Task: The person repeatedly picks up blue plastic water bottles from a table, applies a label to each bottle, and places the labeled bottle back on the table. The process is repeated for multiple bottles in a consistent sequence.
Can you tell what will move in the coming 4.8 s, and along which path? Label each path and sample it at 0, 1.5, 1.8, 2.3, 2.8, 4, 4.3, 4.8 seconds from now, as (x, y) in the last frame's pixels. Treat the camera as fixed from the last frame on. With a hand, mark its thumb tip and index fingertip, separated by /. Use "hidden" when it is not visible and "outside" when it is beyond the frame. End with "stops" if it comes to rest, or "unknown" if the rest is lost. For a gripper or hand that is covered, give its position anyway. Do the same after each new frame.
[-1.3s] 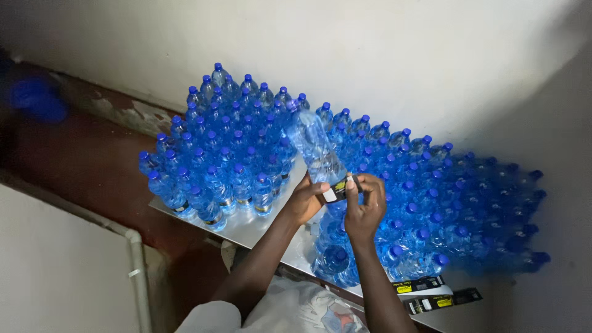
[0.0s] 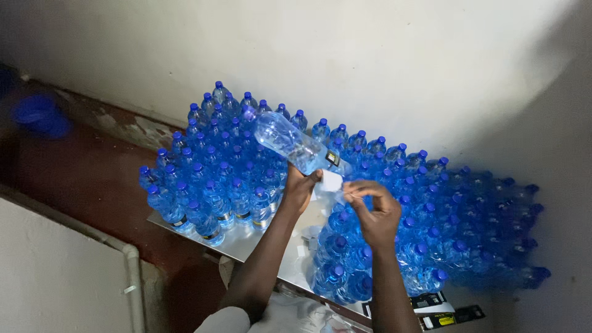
blue plastic water bottle: (294, 146) (251, 207) (219, 233) (228, 230) (241, 228) (230, 223) stops
blue plastic water bottle: hidden hidden hidden hidden hidden (318, 173) (322, 186) (324, 180)
black and yellow label strip: (332, 166) (287, 229) (248, 249) hidden hidden hidden (235, 236) (235, 236)
black and yellow label strip: hidden hidden hidden (411, 296) (416, 314) (344, 217) (341, 210) (345, 217)
left hand: (322, 171)/(305, 147) (275, 215)/(274, 195) (243, 232)/(214, 236) (219, 237)/(207, 239) (265, 240)/(246, 246) (318, 180)/(313, 167) (315, 170)/(300, 168) (321, 178)/(308, 162)
right hand: (342, 196)/(352, 196) (310, 210)/(310, 208) (364, 231)/(357, 231) (463, 306)/(460, 303) (403, 308)/(406, 326) (376, 226)/(369, 217) (352, 206)/(348, 198) (344, 219)/(357, 191)

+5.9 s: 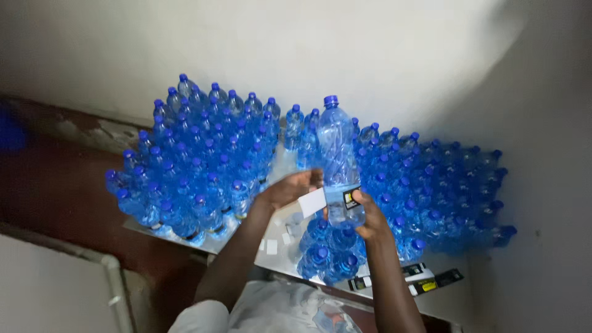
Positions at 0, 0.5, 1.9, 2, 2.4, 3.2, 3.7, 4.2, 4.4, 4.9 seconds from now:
blue plastic water bottle: (339, 165) (298, 151) (271, 149) (271, 149) (271, 150) (287, 143) (286, 132) (273, 129) (271, 130) (268, 134)
black and yellow label strip: (340, 197) (325, 167) (302, 176) (302, 177) (305, 179) (316, 181) (327, 164) (321, 154) (320, 153) (316, 156)
left hand: (318, 192)/(328, 174) (316, 172)/(316, 155) (295, 184)/(294, 155) (298, 184)/(296, 152) (293, 181)/(291, 151) (302, 171)/(303, 153) (318, 169)/(306, 132) (312, 158)/(295, 126) (311, 163)/(296, 131) (310, 166)/(291, 130)
right hand: (346, 183)/(334, 186) (380, 161)/(371, 154) (319, 157)/(313, 156) (319, 156)/(314, 160) (295, 197)/(293, 174) (329, 179)/(329, 188) (341, 160)/(344, 168) (305, 174)/(317, 156) (300, 177)/(309, 163) (305, 173)/(307, 168)

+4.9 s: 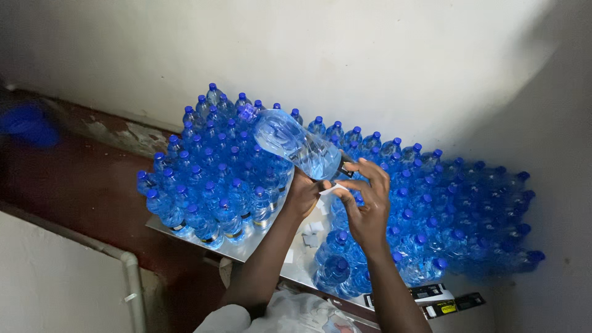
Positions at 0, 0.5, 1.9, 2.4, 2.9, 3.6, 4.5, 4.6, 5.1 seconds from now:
blue plastic water bottle: (298, 148) (298, 147) (293, 144) (303, 150) (296, 157) (227, 259) (260, 227) (257, 224) (257, 224)
black and yellow label strip: (343, 172) (340, 170) (326, 169) (336, 188) (325, 195) (257, 272) hidden hidden hidden
left hand: (338, 182)/(320, 145) (332, 179)/(313, 144) (321, 176)/(305, 150) (320, 177)/(316, 153) (312, 183)/(315, 157) (256, 259)/(233, 248) (277, 238)/(255, 244) (299, 249)/(284, 245) (332, 209)/(326, 194)
right hand: (335, 188)/(337, 183) (330, 186)/(335, 180) (350, 192)/(357, 172) (348, 181)/(352, 183) (339, 179)/(345, 185) (324, 254)/(320, 250) (429, 325)/(429, 325) (419, 331)/(420, 326) (397, 326)/(397, 307)

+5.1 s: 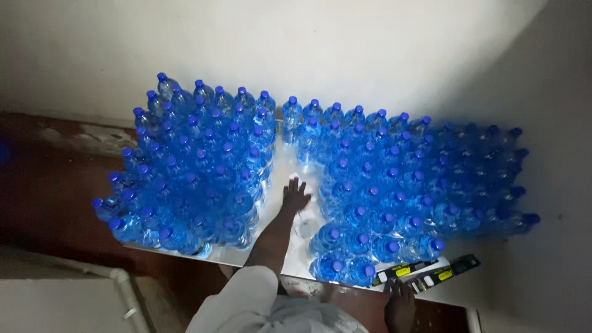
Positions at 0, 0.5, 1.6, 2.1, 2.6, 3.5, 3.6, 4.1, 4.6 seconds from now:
blue plastic water bottle: (310, 142) (310, 142) (294, 151) (302, 162) (311, 167) (308, 167) (308, 168) (312, 173) (336, 167)
black and yellow label strip: (402, 271) (408, 271) (357, 174) (337, 182) (334, 186) (340, 196) (339, 197) (342, 200) (339, 202)
left hand: (317, 188)/(308, 172) (319, 177)/(309, 163) (288, 149)/(286, 153) (305, 166)/(309, 165) (307, 173)/(307, 163) (318, 176)/(308, 158) (318, 176)/(310, 158) (322, 181)/(311, 164) (305, 168)/(311, 161)
right hand: (391, 292)/(390, 275) (389, 283)/(387, 275) (367, 192)/(363, 194) (348, 201)/(342, 182) (356, 195)/(347, 196) (330, 204)/(346, 174) (325, 207)/(346, 173) (320, 213)/(345, 177) (347, 194)/(335, 191)

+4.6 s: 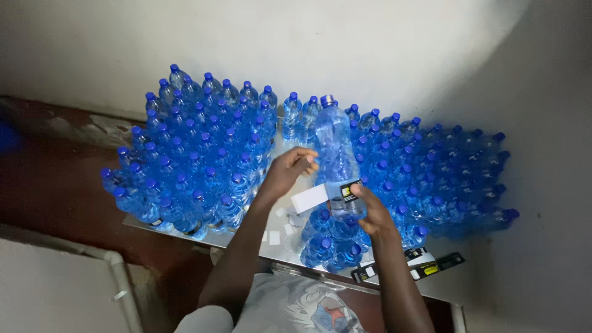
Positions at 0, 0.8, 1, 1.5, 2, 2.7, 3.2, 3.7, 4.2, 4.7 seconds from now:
blue plastic water bottle: (338, 159) (296, 153) (294, 148) (274, 157) (272, 157) (279, 156) (282, 148) (292, 142) (291, 129) (286, 139)
black and yellow label strip: (339, 192) (331, 183) (326, 185) (304, 178) (301, 179) (302, 187) (317, 174) (317, 180) (326, 159) (327, 162)
left hand: (310, 160)/(315, 155) (312, 188)/(311, 161) (311, 188)/(308, 154) (289, 187)/(289, 161) (293, 187)/(292, 155) (295, 185)/(300, 153) (297, 178)/(301, 150) (304, 169)/(308, 149) (318, 163)/(304, 137) (323, 169)/(307, 137)
right hand: (347, 185)/(336, 183) (397, 168)/(388, 162) (338, 169)/(333, 156) (341, 154)/(339, 147) (325, 171)/(320, 168) (307, 199)/(305, 181) (303, 202)/(313, 177) (333, 169)/(340, 181) (319, 185)/(322, 186) (315, 180)/(322, 175)

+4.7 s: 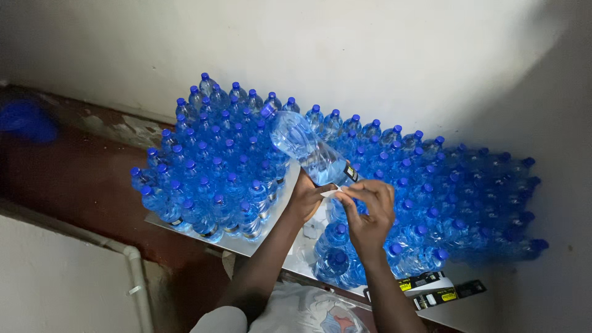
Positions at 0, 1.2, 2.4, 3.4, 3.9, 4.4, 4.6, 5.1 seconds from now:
blue plastic water bottle: (308, 151) (299, 162) (210, 243) (214, 224) (212, 229) (231, 232) (234, 230) (228, 240)
black and yellow label strip: (348, 177) (334, 189) (232, 256) hidden hidden hidden hidden hidden
left hand: (342, 183)/(328, 151) (322, 189)/(316, 158) (227, 243)/(206, 242) (235, 228)/(204, 227) (237, 236)/(204, 226) (251, 239)/(234, 228) (251, 239)/(233, 225) (301, 235)/(290, 224)
right hand: (335, 194)/(342, 189) (349, 180)/(351, 186) (361, 249)/(353, 247) (382, 253)/(377, 248) (404, 247)/(401, 241) (465, 273)/(465, 269) (479, 287)/(478, 287) (413, 296)/(426, 316)

